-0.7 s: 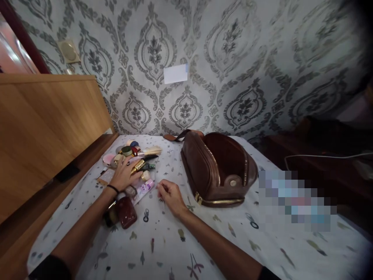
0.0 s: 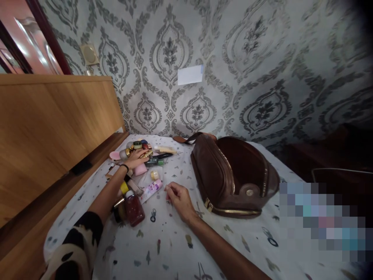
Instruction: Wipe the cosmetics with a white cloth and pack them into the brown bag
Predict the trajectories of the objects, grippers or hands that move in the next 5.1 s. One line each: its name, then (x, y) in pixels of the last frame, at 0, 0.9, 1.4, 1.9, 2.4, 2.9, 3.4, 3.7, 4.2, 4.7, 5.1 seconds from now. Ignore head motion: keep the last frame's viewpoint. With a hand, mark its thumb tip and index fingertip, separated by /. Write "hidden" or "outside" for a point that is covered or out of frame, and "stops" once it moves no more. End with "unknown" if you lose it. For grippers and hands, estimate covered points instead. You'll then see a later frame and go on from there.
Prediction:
red cosmetic jar with rose-gold cap: (145, 146) (145, 146) (145, 146) (145, 146) (145, 146) (145, 146) (143, 147) (146, 145) (147, 142) (178, 184) (176, 186)
left hand: (148, 158)/(148, 150) (148, 152)/(147, 146) (121, 151)/(126, 154) (124, 192)/(129, 184) (121, 174)/(123, 169) (144, 172)/(143, 161) (144, 147)/(143, 144) (150, 149)/(145, 143) (150, 146)/(145, 137) (179, 192)/(186, 181) (150, 164)/(153, 155)
right hand: (165, 186)/(167, 195) (164, 186)/(167, 196) (164, 187)/(167, 197) (164, 188)/(166, 197) (164, 188)/(166, 196) (165, 188)/(167, 197) (165, 188)/(166, 197) (165, 188)/(167, 196) (166, 188)/(167, 196) (184, 178)/(184, 172) (182, 179)/(177, 177)

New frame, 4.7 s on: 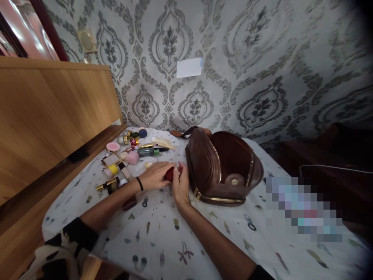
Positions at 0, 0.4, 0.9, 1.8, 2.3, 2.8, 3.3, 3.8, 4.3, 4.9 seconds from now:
red cosmetic jar with rose-gold cap: (171, 174) (170, 174) (170, 171) (169, 171) (163, 172) (161, 173) (164, 176) (167, 181) (175, 186) hidden
white cloth: (142, 167) (142, 167) (142, 167) (142, 167) (142, 167) (142, 171) (141, 177) (113, 182) (112, 189) (184, 174)
left hand: (171, 180)/(178, 171) (146, 155)/(150, 147) (142, 149)/(144, 147) (148, 159)/(153, 156) (144, 160)/(146, 160) unknown
right hand: (176, 168)/(177, 163) (175, 168)/(171, 167) (175, 168)/(170, 168) (174, 168)/(170, 168) (174, 169)/(172, 166) (174, 168)/(171, 166) (174, 169)/(171, 167) (173, 168)/(170, 168) (172, 168)/(170, 167) (176, 170)/(177, 163)

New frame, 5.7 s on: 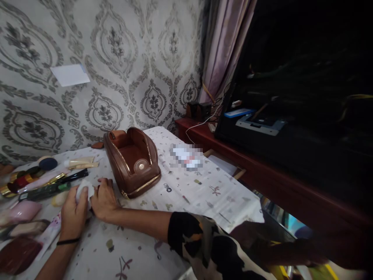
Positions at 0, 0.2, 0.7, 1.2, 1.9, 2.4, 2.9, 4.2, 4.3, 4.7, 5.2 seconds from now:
red cosmetic jar with rose-gold cap: hidden (98, 193) (96, 201) (94, 200) (93, 201) (82, 207) (89, 209) (100, 208) (102, 209) (100, 210) hidden
white cloth: (86, 190) (87, 193) (83, 200) (82, 203) (81, 207) (76, 209) (77, 201) (90, 200) (92, 201) (90, 202) (75, 208)
right hand: (93, 190)/(95, 181) (93, 199)/(96, 188) (84, 214)/(94, 188) (85, 215)/(90, 185) (87, 213)/(89, 188) (78, 222)/(83, 194) (85, 203)/(90, 200) (95, 217)/(92, 199) (97, 216)/(93, 202) (96, 218)/(91, 203) unknown

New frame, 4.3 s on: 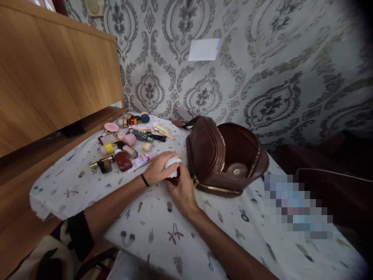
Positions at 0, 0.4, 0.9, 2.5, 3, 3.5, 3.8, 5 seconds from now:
red cosmetic jar with rose-gold cap: (174, 177) (173, 176) hidden (168, 168) (164, 168) (168, 167) (170, 167) (171, 168)
white cloth: (173, 166) (172, 165) (160, 161) (162, 159) (160, 165) (167, 155) (170, 155) (162, 166)
left hand: (178, 164)/(183, 160) (180, 159)/(184, 161) (169, 145)/(180, 154) (170, 146)/(176, 152) (169, 148)/(174, 154) (170, 146)/(175, 147) (172, 146)/(177, 149) (170, 159)/(171, 152)

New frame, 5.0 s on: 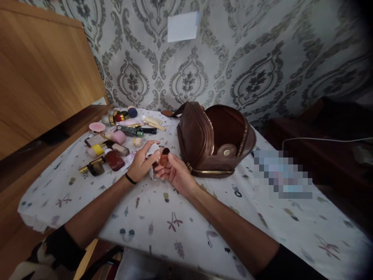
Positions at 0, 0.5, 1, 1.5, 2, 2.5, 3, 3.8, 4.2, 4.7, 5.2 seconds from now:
red cosmetic jar with rose-gold cap: (163, 159) (159, 162) (157, 165) (164, 160) (170, 153) (169, 153) (171, 152) (171, 153) (171, 153) (170, 153) (167, 154)
white cloth: (153, 159) (150, 153) (151, 151) (161, 152) (160, 160) (161, 156) (162, 156) (165, 153) (162, 156) (162, 153) (156, 161)
left hand: (160, 151)/(161, 144) (156, 144)/(157, 150) (151, 138)/(159, 152) (160, 153)/(168, 144) (164, 159)/(168, 140) (162, 159)/(169, 141) (164, 162)/(170, 141) (168, 163)/(167, 138) (161, 159)/(168, 145) (170, 165)/(165, 141) (162, 152)/(163, 144)
right hand: (168, 153)/(164, 159) (151, 171)/(158, 157) (150, 172)/(155, 156) (161, 157)/(162, 160) (176, 146)/(165, 156) (170, 152)/(166, 155) (172, 151)/(170, 155) (174, 150)/(171, 151) (172, 149)/(170, 149) (176, 146)/(169, 151) (172, 148)/(164, 152)

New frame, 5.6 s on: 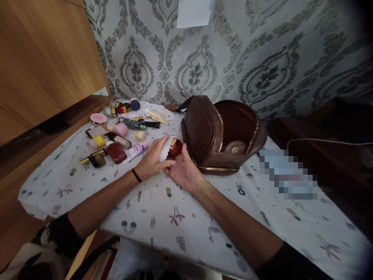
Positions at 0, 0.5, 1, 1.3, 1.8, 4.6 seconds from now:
white cloth: (166, 149) (155, 152) (171, 150) (176, 151) (170, 146) hidden
left hand: (176, 162)/(171, 135) (164, 143)/(166, 134) (170, 155)/(179, 145) (172, 159)/(183, 145) (167, 153)/(172, 135) (209, 124)/(206, 120)
right hand: (181, 140)/(166, 144) (176, 145)/(169, 147) (173, 149)/(174, 150) (181, 143)/(176, 144) (186, 144)/(174, 145) (157, 182)/(152, 172)

